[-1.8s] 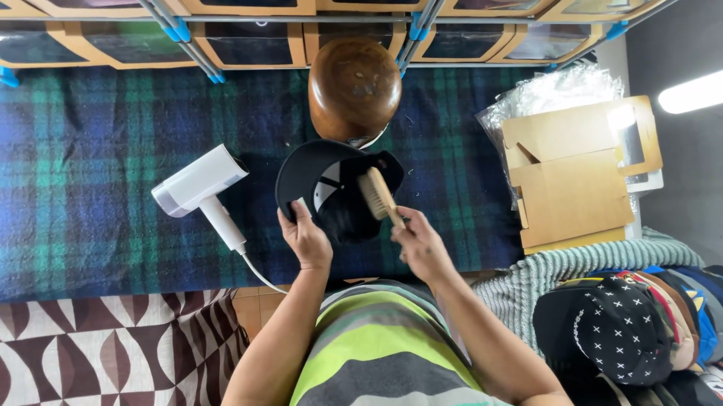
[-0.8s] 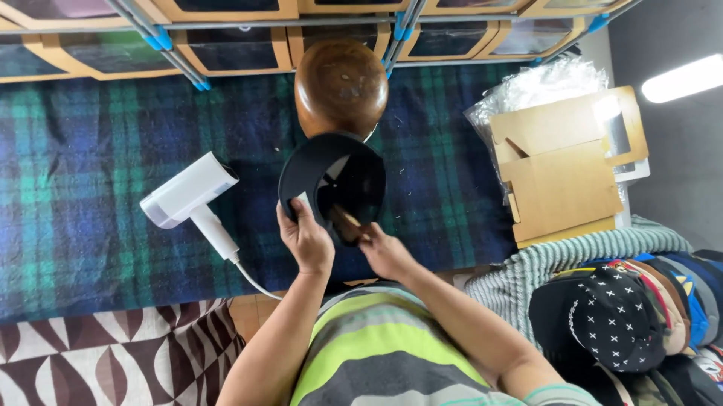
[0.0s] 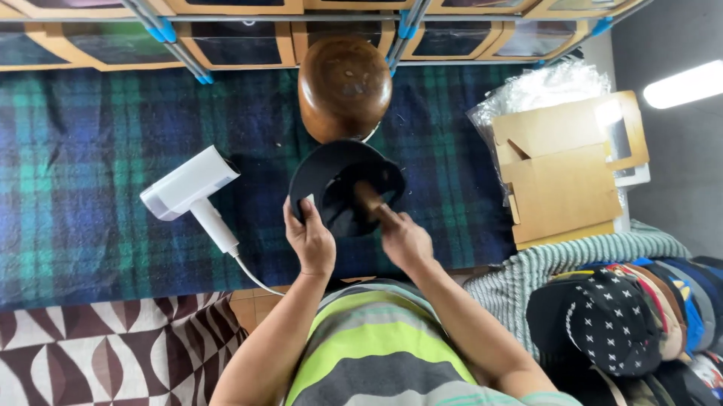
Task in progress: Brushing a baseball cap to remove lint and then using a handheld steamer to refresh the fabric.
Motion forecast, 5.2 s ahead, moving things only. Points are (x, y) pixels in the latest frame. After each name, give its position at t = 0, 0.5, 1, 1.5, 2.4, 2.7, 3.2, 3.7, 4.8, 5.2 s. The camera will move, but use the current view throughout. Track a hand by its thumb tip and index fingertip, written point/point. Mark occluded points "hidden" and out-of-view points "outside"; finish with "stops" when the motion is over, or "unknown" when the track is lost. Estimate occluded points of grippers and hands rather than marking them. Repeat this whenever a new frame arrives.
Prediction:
black baseball cap: (345, 187) (350, 190) (347, 176) (368, 174) (341, 191) (352, 202) (359, 204) (359, 190) (359, 193) (361, 187)
wooden brush: (374, 205) (371, 200) (375, 237) (349, 230) (448, 186) (422, 185) (399, 150) (349, 217) (350, 205) (359, 205)
left hand: (305, 206)/(300, 194) (311, 206)/(306, 192) (314, 147)/(308, 146) (350, 142)/(344, 149) (298, 182)/(296, 175) (327, 238)/(309, 233) (330, 218)/(323, 210) (322, 224)/(320, 215) (329, 223)/(322, 208) (327, 218)/(319, 204)
right hand: (389, 230)/(380, 211) (380, 223)/(380, 206) (396, 250)/(385, 237) (357, 240)/(358, 234) (435, 213)/(445, 222) (407, 209)/(426, 209) (397, 173)/(411, 170) (363, 239)/(359, 222) (360, 218)/(360, 207) (366, 218)/(372, 218)

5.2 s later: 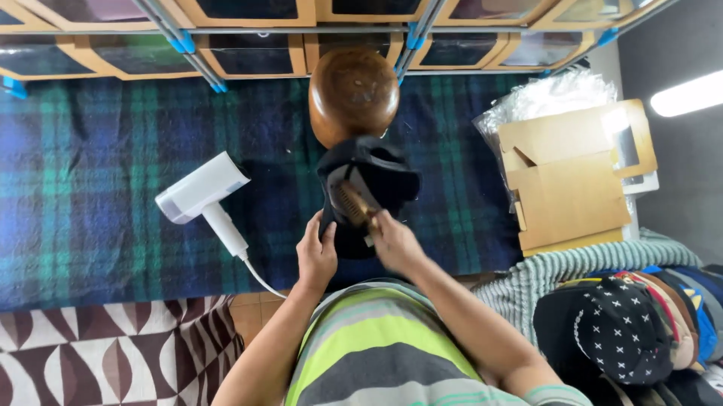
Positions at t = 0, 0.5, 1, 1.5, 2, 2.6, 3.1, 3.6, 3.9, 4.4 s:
black baseball cap: (364, 192) (362, 209) (371, 199) (357, 220) (359, 183) (361, 175) (356, 182) (373, 177) (376, 188) (370, 187)
wooden brush: (361, 210) (396, 191) (367, 212) (396, 186) (432, 117) (356, 196) (379, 213) (367, 224) (357, 247) (375, 200)
left hand: (330, 222)/(322, 209) (327, 229)/(322, 214) (336, 220)/(334, 204) (343, 201)/(340, 198) (359, 220)/(325, 179) (327, 192)/(333, 192) (320, 191)/(322, 189) (355, 154)/(356, 150) (361, 162)/(358, 162) (355, 156)/(353, 155)
right hand: (369, 223)/(375, 223) (401, 205)/(403, 195) (375, 233)/(372, 219) (397, 205)/(403, 194) (391, 153)/(409, 152) (370, 230)/(367, 215) (387, 230)/(379, 214) (387, 243)/(372, 226) (377, 256)/(364, 255) (391, 220)/(378, 209)

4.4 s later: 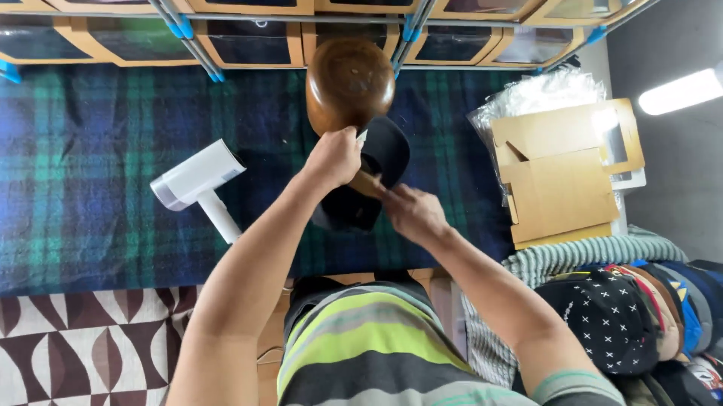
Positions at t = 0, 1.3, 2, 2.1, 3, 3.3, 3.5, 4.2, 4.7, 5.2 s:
black baseball cap: (371, 175) (335, 185) (366, 200) (356, 206) (348, 195) (353, 201) (355, 210) (376, 187) (329, 192) (341, 200)
wooden brush: (375, 188) (441, 197) (346, 195) (399, 157) (439, 174) (409, 177) (401, 169) (366, 199) (443, 196) (442, 195)
left hand: (357, 143)/(355, 143) (290, 185)/(278, 172) (340, 227)/(325, 189) (337, 231)/(323, 193) (298, 212)/(274, 192) (323, 228)/(308, 221) (310, 246)/(270, 216) (340, 208)/(337, 199) (289, 208)/(286, 195) (316, 218)/(311, 192)
right hand: (390, 209)/(378, 197) (438, 225)/(449, 209) (355, 212)/(357, 202) (397, 177)/(406, 166) (431, 193)/(438, 193) (395, 207)/(418, 192) (406, 195)/(414, 183) (378, 225)/(377, 207) (443, 208)/(445, 203) (394, 183)/(387, 190)

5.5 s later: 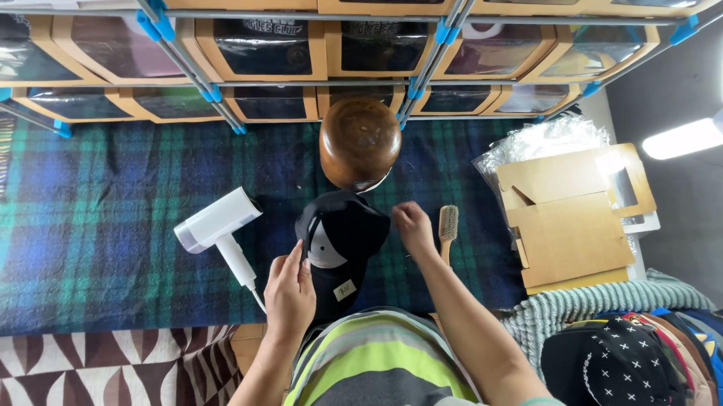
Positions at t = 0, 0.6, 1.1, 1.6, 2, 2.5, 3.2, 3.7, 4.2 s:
black baseball cap: (339, 246) (342, 251) (357, 246) (359, 253) (362, 252) (362, 242) (355, 238) (366, 243) (361, 250)
curved white cardboard cap insert: (376, 184) (412, 180) (377, 251) (355, 252) (355, 253) (355, 244) (344, 253) (350, 257) (357, 227)
left hand: (306, 265)/(298, 242) (308, 275)/(300, 269) (341, 284)/(329, 269) (330, 286)/(308, 268) (328, 269)/(329, 256) (323, 254)/(320, 240) (349, 257)/(339, 250) (338, 256)/(353, 252) (346, 241)/(329, 228)
right hand: (394, 210)/(393, 214) (397, 193)/(396, 195) (339, 274)/(346, 278) (401, 252)/(400, 249) (384, 271)/(376, 257) (383, 253)/(381, 241) (358, 267)/(368, 271) (374, 240)/(377, 221) (387, 226)/(390, 227)

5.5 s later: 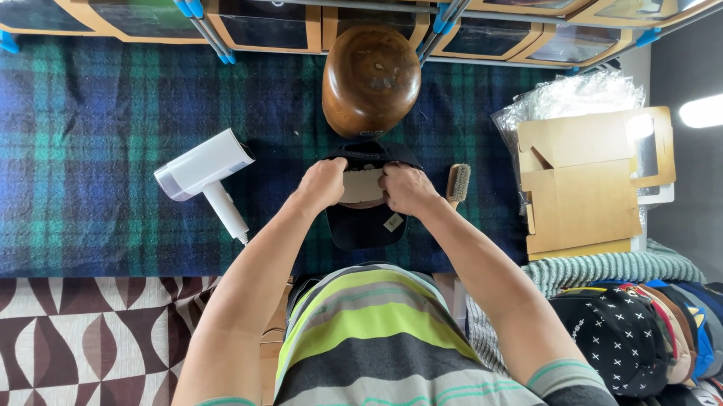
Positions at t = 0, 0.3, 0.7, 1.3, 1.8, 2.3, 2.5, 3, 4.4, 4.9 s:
curved white cardboard cap insert: (363, 186) (362, 188) (373, 184) (374, 185) (374, 190) (379, 188) (377, 187) (371, 187) (377, 189) (375, 194)
left hand: (334, 179)/(341, 173) (335, 185)/(340, 182) (347, 184)/(352, 185) (350, 189)/(354, 184) (344, 199)/(346, 181) (348, 189)/(350, 183) (347, 185)/(348, 186) (345, 187)/(345, 183) (368, 204)/(383, 190) (372, 217)/(363, 210)
right hand: (380, 194)/(383, 184) (372, 209)/(382, 209) (354, 226)/(368, 220) (342, 219)/(356, 217) (337, 224)/(345, 219) (341, 217)/(344, 214) (341, 215)/(338, 209) (346, 204)/(357, 214) (405, 200)/(405, 196) (395, 193)/(392, 190)

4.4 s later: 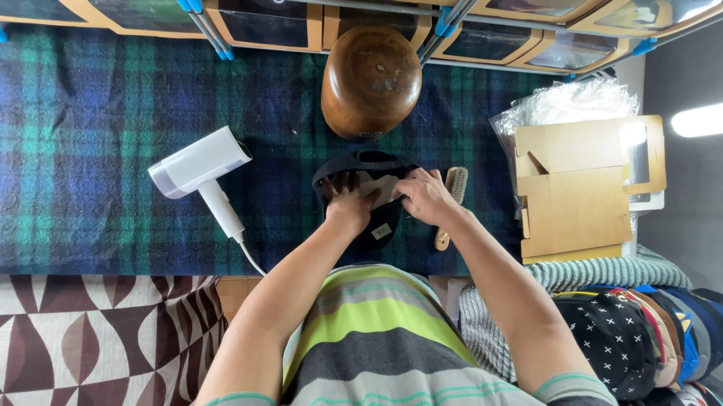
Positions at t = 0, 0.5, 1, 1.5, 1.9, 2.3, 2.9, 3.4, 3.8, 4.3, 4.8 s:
black baseball cap: (364, 200) (362, 198) (357, 197) (358, 198) (357, 199) (358, 201) (374, 197) (377, 164) (375, 99) (371, 97) (369, 105)
curved white cardboard cap insert: (373, 189) (371, 195) (360, 199) (360, 202) (361, 201) (355, 201) (376, 194) hidden hidden hidden hidden
left hand: (364, 205)/(379, 191) (367, 218)/(359, 211) (350, 236)/(340, 188) (351, 236)/(338, 197) (353, 235)/(349, 202) (323, 208)/(311, 202) (339, 212)/(333, 163) (340, 143)/(341, 115) (336, 60)/(343, 53) (336, 36)/(344, 35) (317, 63)/(319, 53)
right hand: (401, 201)/(401, 197) (391, 194)/(388, 191) (373, 228)/(375, 183) (371, 227)/(380, 195) (373, 219)/(373, 188) (384, 186)/(385, 188) (391, 210)/(376, 191) (429, 153)/(419, 104) (431, 70)/(432, 59) (412, 55)/(405, 42) (422, 66)/(398, 72)

